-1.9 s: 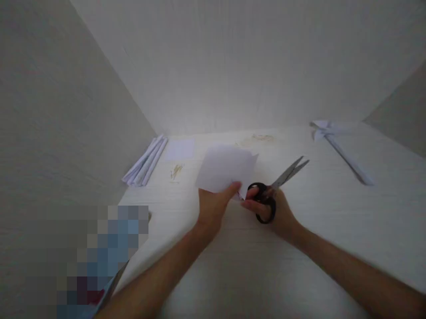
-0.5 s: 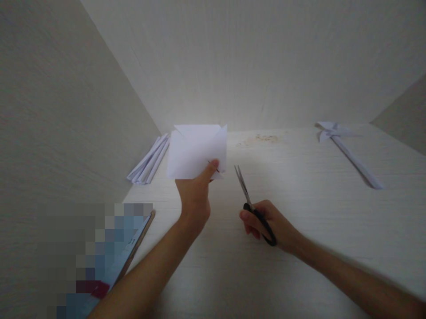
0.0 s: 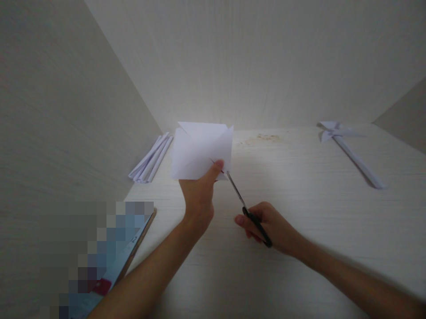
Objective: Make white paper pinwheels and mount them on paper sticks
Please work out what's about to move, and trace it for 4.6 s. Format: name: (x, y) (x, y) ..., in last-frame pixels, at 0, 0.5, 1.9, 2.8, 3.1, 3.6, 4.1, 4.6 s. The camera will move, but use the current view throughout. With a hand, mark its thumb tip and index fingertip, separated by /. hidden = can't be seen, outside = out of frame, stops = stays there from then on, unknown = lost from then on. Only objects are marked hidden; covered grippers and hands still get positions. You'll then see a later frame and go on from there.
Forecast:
white paper square with diagonal slits: (202, 152) (203, 151) (231, 170) (245, 188) (236, 175) (242, 173) (235, 169) (238, 170)
black-handled scissors: (247, 210) (246, 209) (277, 187) (286, 175) (288, 177) (278, 186) stops
left hand: (223, 161)/(205, 147) (222, 161)/(202, 148) (247, 180)/(232, 167) (243, 185)/(239, 180) (235, 172)/(229, 170) (252, 186)/(245, 174) (249, 184)/(242, 177) (253, 186)/(246, 180)
right hand: (232, 220)/(252, 239) (232, 218)/(251, 238) (247, 198)/(252, 200) (263, 190)/(270, 191) (264, 180)/(264, 187) (252, 196)/(263, 210) (247, 206)/(255, 203) (248, 197)/(258, 206)

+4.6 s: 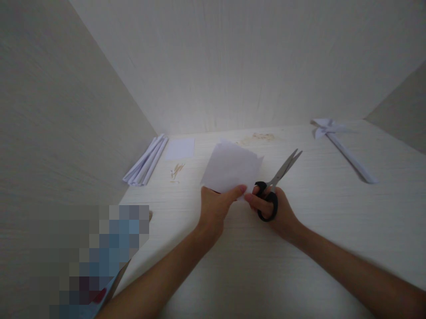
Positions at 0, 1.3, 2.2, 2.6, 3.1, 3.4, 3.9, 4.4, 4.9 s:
white paper square with diagonal slits: (232, 169) (200, 150) (200, 149) (197, 149) (199, 155) (206, 158) (209, 159) (214, 159) (225, 167)
black-handled scissors: (272, 186) (243, 211) (242, 210) (241, 209) (270, 170) (277, 168) (278, 168) (281, 171) (281, 171)
left hand: (247, 185)/(240, 179) (219, 164)/(207, 153) (218, 164)/(208, 156) (215, 163)/(204, 153) (217, 165)/(208, 160) (223, 170)/(215, 166) (226, 172)/(217, 166) (230, 174)/(221, 167) (237, 182)/(228, 175)
right hand: (243, 196)/(253, 205) (229, 221)/(251, 237) (229, 217)/(252, 236) (229, 221)/(251, 236) (275, 176)/(277, 176) (285, 172)/(287, 173) (287, 174)/(288, 174) (267, 172)/(267, 171) (241, 193)/(241, 190)

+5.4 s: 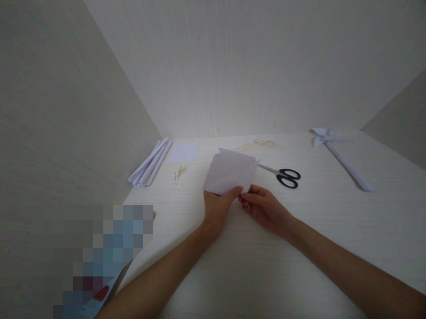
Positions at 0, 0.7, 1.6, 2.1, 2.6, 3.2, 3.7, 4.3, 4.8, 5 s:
white paper square with diagonal slits: (231, 172) (229, 170) (241, 182) (237, 174) (229, 173) (232, 173) (230, 174) (239, 180) (243, 171) (238, 172)
left hand: (242, 186)/(235, 181) (241, 185)/(235, 181) (248, 198)/(242, 180) (232, 178)/(228, 172) (241, 183)/(239, 185) (243, 186)/(239, 182) (242, 185)/(237, 179) (245, 191)/(243, 178) (230, 177)/(230, 176) (243, 185)/(241, 181)
right hand: (242, 197)/(242, 193) (241, 199)/(244, 198) (260, 177)/(261, 177) (249, 186)/(250, 189) (245, 192)/(244, 191) (243, 197)/(245, 196) (241, 197)/(246, 202) (254, 182)/(252, 185) (251, 183)/(255, 193) (247, 187)/(250, 198)

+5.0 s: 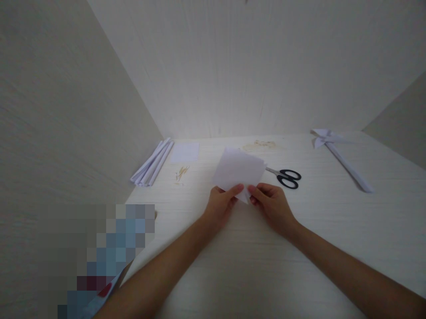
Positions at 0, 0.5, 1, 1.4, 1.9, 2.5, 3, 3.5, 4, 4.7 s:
left hand: (243, 186)/(241, 181) (243, 186)/(241, 180) (244, 187)/(240, 181) (244, 187)/(241, 178) (242, 187)/(240, 177) (233, 180)/(232, 178) (243, 184)/(239, 178) (240, 183)/(235, 174) (239, 183)/(234, 172) (235, 180)/(228, 168)
right hand: (247, 187)/(251, 198) (245, 194)/(244, 196) (242, 202)/(240, 197) (241, 201)/(245, 206) (250, 186)/(251, 186) (259, 181)/(261, 185) (246, 189)/(246, 195) (242, 198)/(245, 197) (243, 199)/(248, 203) (252, 197)/(243, 199)

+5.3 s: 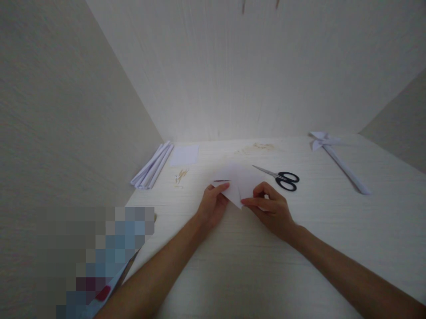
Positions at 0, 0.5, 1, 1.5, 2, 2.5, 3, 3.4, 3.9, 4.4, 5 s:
white paper square with diagonal slits: (235, 183) (235, 183) (242, 186) (242, 188) (241, 187) (242, 183) (242, 185) (250, 182) (253, 187) (252, 189) (248, 189)
left hand: (230, 183)/(230, 178) (233, 181)/(230, 177) (242, 189)/(239, 187) (243, 191)/(240, 188) (245, 189)/(239, 184) (242, 185)/(237, 179) (243, 186)/(236, 181) (225, 179)/(234, 176) (239, 196)/(238, 176) (244, 207)/(250, 204) (250, 201)/(246, 202)
right hand: (248, 201)/(240, 206) (245, 202)/(239, 206) (246, 194)/(247, 193) (247, 193)/(254, 194) (247, 193)/(254, 188) (244, 194)/(256, 177) (247, 189)/(256, 180) (255, 184)/(265, 176) (255, 185)/(263, 176) (255, 187)/(259, 174) (252, 193)/(258, 179)

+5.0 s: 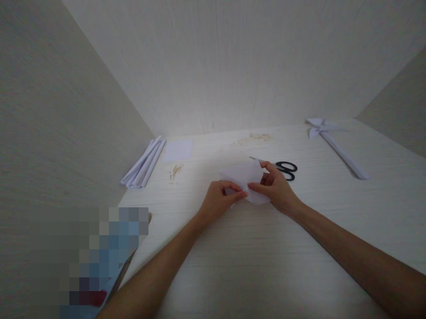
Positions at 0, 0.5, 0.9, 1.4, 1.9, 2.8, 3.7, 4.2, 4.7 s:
left hand: (248, 194)/(244, 196) (247, 191)/(243, 193) (248, 193)/(241, 194) (245, 190)/(239, 191) (237, 189)/(231, 189) (243, 192)/(236, 193) stops
right hand: (249, 185)/(256, 171) (249, 187)/(256, 174) (249, 188)/(255, 174) (252, 184)/(263, 160) (257, 186)/(259, 180) (247, 184)/(250, 183) (246, 186)/(245, 186) stops

